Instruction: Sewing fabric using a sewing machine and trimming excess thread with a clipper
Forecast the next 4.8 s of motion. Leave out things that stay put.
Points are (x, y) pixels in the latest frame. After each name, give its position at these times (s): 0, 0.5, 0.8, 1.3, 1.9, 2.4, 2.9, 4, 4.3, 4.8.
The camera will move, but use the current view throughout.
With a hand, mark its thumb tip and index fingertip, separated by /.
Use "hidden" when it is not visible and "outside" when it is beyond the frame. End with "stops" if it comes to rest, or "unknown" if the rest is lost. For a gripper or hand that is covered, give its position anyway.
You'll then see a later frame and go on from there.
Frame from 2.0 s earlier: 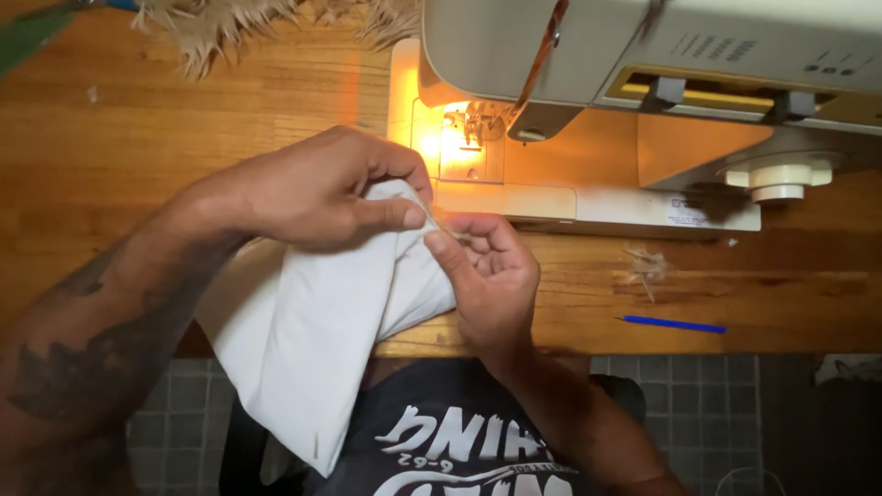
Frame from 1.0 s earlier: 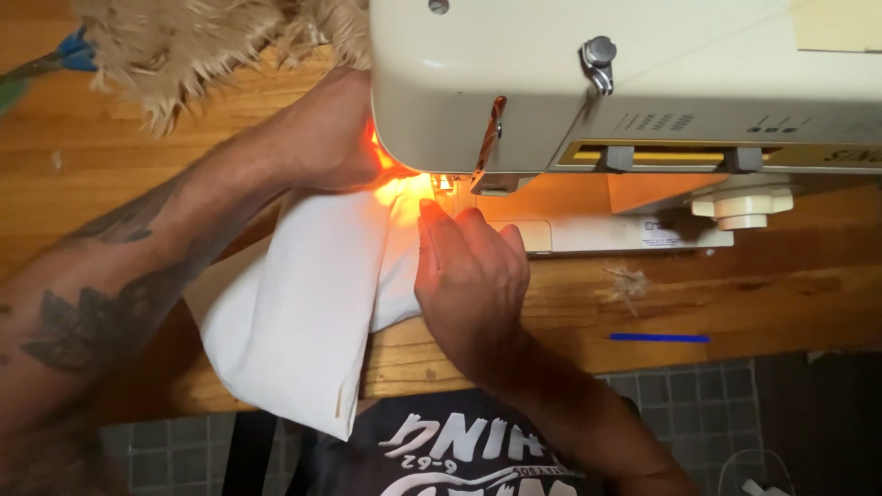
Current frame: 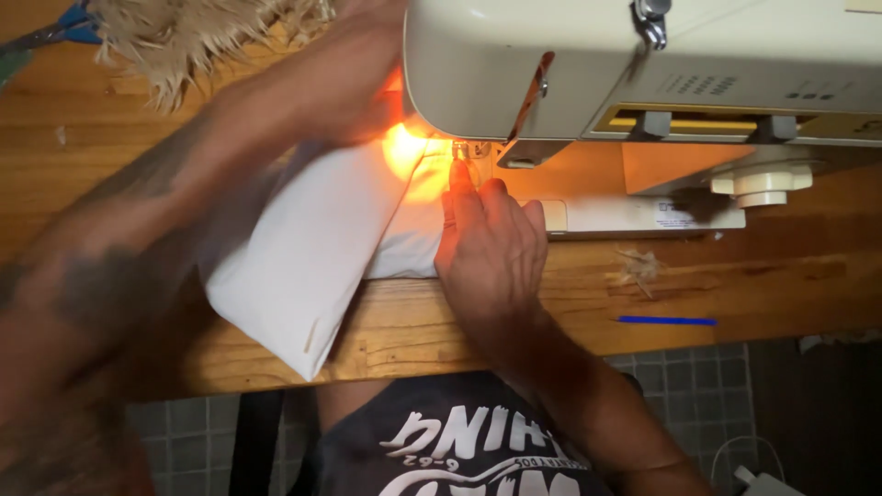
white fabric piece: (328, 237) (306, 200) (303, 198) (314, 203) (318, 202) (314, 199) (309, 199) (308, 193) (309, 195) (311, 199)
left hand: (432, 95)/(465, 69) (429, 221)/(441, 177) (471, 246)/(425, 216) (463, 252)/(434, 218) (451, 243)/(441, 238) (443, 248)/(433, 252) (452, 225)/(447, 208) (444, 220)/(435, 221) (449, 223)/(440, 225) (452, 225)/(446, 211)
right hand: (454, 202)/(459, 167) (450, 204)/(454, 185) (486, 201)/(492, 177) (484, 212)/(485, 214) (468, 232)/(469, 235) (470, 239)/(461, 249) (467, 242)/(455, 249) (475, 214)/(465, 207) (477, 223)/(467, 214) (476, 225)/(461, 210)

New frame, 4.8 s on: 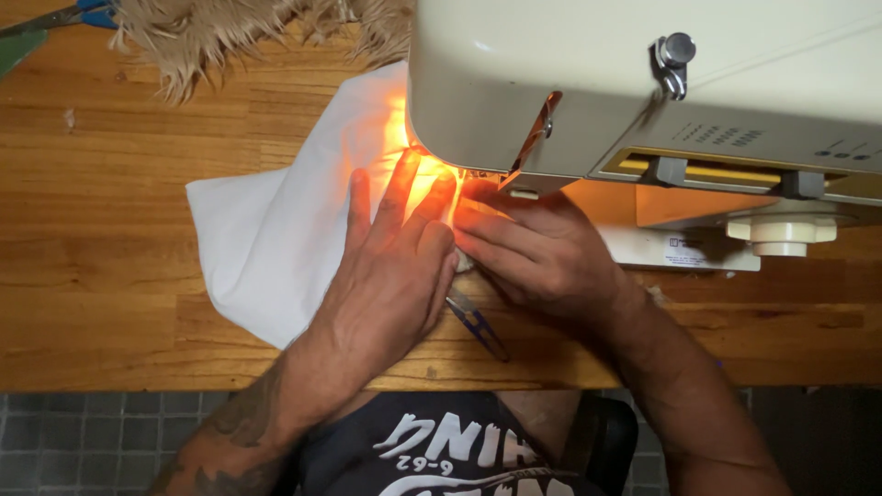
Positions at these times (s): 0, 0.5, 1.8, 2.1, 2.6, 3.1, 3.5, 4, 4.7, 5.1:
white fabric piece: (306, 214) (281, 221) (336, 203) (338, 197) (333, 185) (285, 164) (280, 171) (283, 174) (282, 186) (326, 174)
left hand: (450, 250)/(446, 233) (437, 210)/(433, 181) (257, 281)/(254, 117) (301, 340)/(260, 240) (172, 109)/(165, 51) (453, 194)/(450, 123) (458, 204)/(457, 120) (473, 225)/(459, 120) (466, 220)/(448, 128) (444, 275)/(428, 268)
right hand: (473, 254)/(461, 236) (475, 258)/(461, 241) (483, 257)/(463, 241) (484, 257)/(464, 241) (482, 253)/(466, 237) (490, 257)/(468, 242) (485, 258)/(467, 242) (580, 113)/(554, 73) (563, 191)/(563, 217) (466, 270)/(474, 251)

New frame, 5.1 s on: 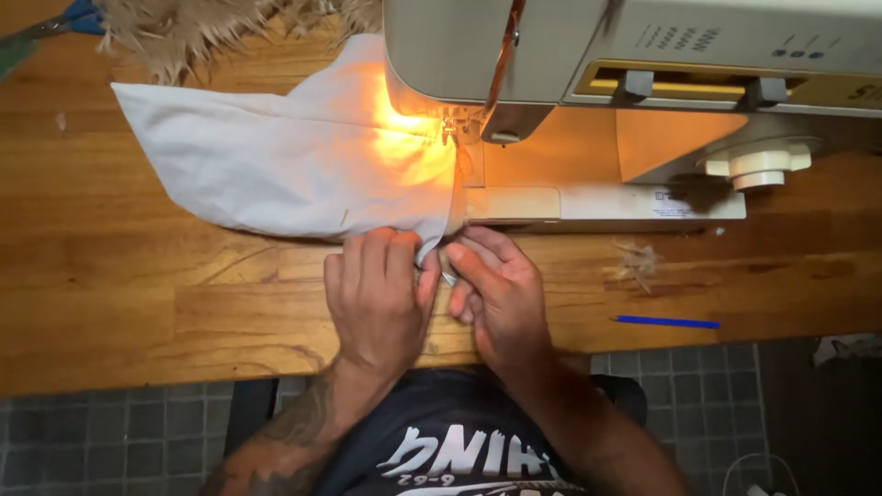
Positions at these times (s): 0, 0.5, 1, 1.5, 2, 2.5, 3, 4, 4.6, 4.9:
left hand: (433, 249)/(417, 242) (418, 244)/(416, 240) (446, 246)/(443, 247) (444, 248)/(438, 252) (428, 245)/(420, 260) (424, 242)/(412, 256) (442, 245)/(431, 260) (433, 253)/(427, 262) (436, 262)/(437, 259) (442, 262)/(436, 263)
right hand: (456, 247)/(463, 231) (449, 231)/(464, 218) (462, 217)/(461, 213) (452, 231)/(445, 227) (453, 237)/(461, 227) (436, 188)/(460, 191) (465, 209)/(480, 231) (448, 241)/(457, 231) (456, 240)/(450, 234) (451, 241)/(443, 230)

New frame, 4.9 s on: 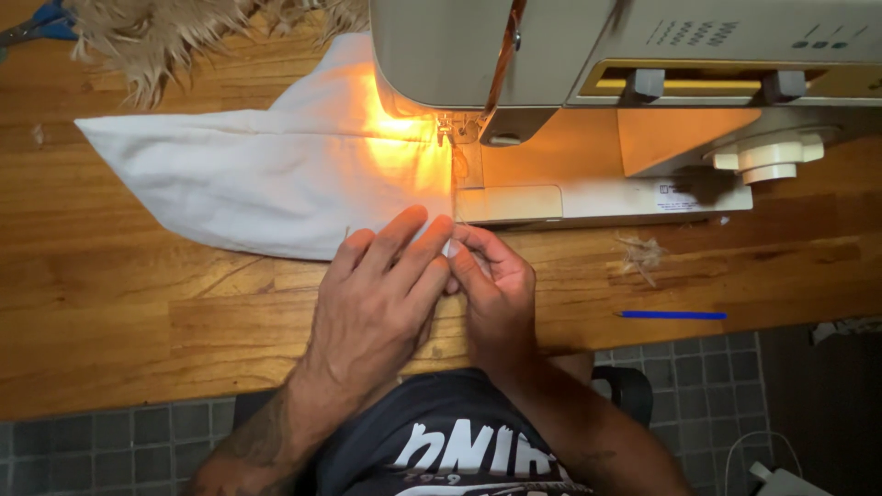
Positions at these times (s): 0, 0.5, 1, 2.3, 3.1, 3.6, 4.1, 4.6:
white fabric piece: (300, 172) (299, 171) (287, 169) (247, 170) (249, 162) (248, 156) (247, 150) (244, 146)
left hand: (444, 272)/(437, 272) (439, 243)/(445, 242) (419, 240)/(424, 254) (396, 180)/(418, 117) (402, 171)/(421, 101) (406, 166)/(425, 91) (405, 162)/(428, 84) (399, 148)/(430, 83)
right hand: (452, 246)/(443, 234) (459, 268)/(446, 236) (440, 219)/(430, 186) (452, 235)/(439, 203) (457, 236)/(449, 197) (467, 231)/(447, 182) (456, 239)/(451, 173) (462, 229)/(450, 167)

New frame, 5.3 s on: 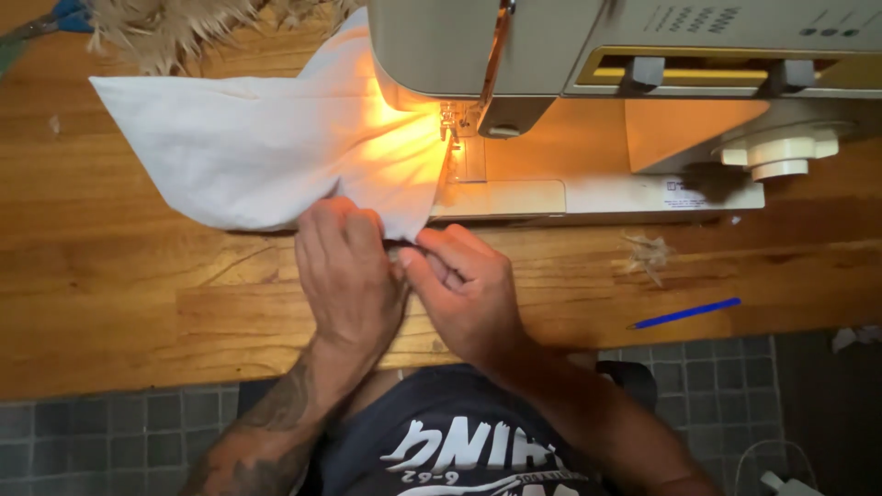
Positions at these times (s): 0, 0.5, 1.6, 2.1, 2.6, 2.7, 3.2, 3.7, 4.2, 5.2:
white fabric piece: (296, 145) (267, 107) (268, 184) (325, 220) (315, 204) (312, 207) (317, 212) (314, 214) (310, 216) (298, 208)
left hand: (409, 249)/(369, 240) (306, 176)/(311, 173) (140, 235)/(124, 200) (159, 294)/(130, 232) (456, 280)/(425, 260) (448, 275)/(420, 265) (455, 272)/(438, 287) (454, 288)/(443, 278) (444, 275)/(438, 282) (453, 279)/(436, 251)
right hand: (406, 255)/(408, 244) (417, 251)/(414, 221) (444, 216)/(433, 195) (452, 273)/(457, 269) (463, 264)/(466, 261) (463, 268)/(472, 263) (455, 266)/(449, 260) (458, 264)/(451, 268) (457, 268)/(446, 270) (447, 219)/(442, 206)

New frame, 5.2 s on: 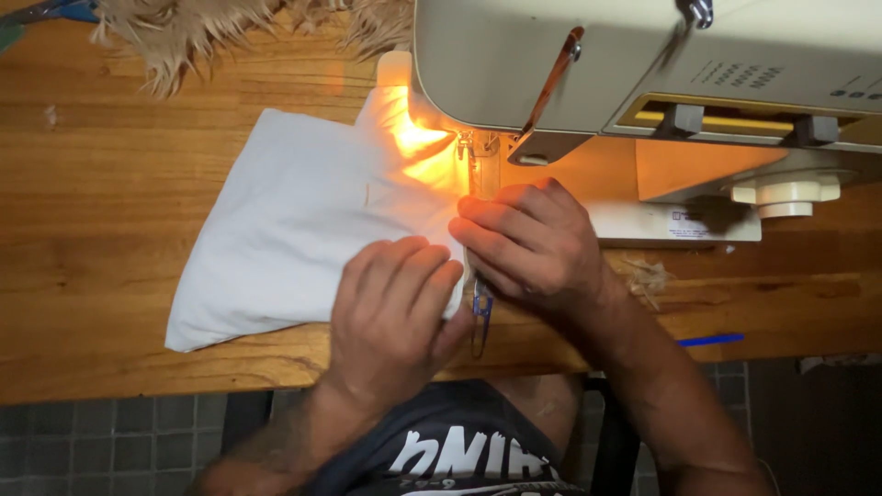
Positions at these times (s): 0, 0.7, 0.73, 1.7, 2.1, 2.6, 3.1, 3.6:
white fabric piece: (317, 220) (348, 275) (349, 274) (352, 261) (354, 244) (357, 230) (357, 217) (351, 218)
left hand: (471, 299)/(452, 270) (408, 193)/(441, 151) (407, 195)/(440, 153) (414, 181)/(385, 167) (419, 170)/(432, 119) (417, 164)/(434, 102) (418, 146)/(431, 86) (418, 129)/(433, 74)
right hand: (464, 239)/(459, 225) (463, 259)/(453, 230) (463, 260)/(453, 230) (490, 247)/(459, 209) (492, 253)/(465, 194) (494, 237)/(471, 178) (465, 230)/(471, 176) (441, 243)/(467, 183)

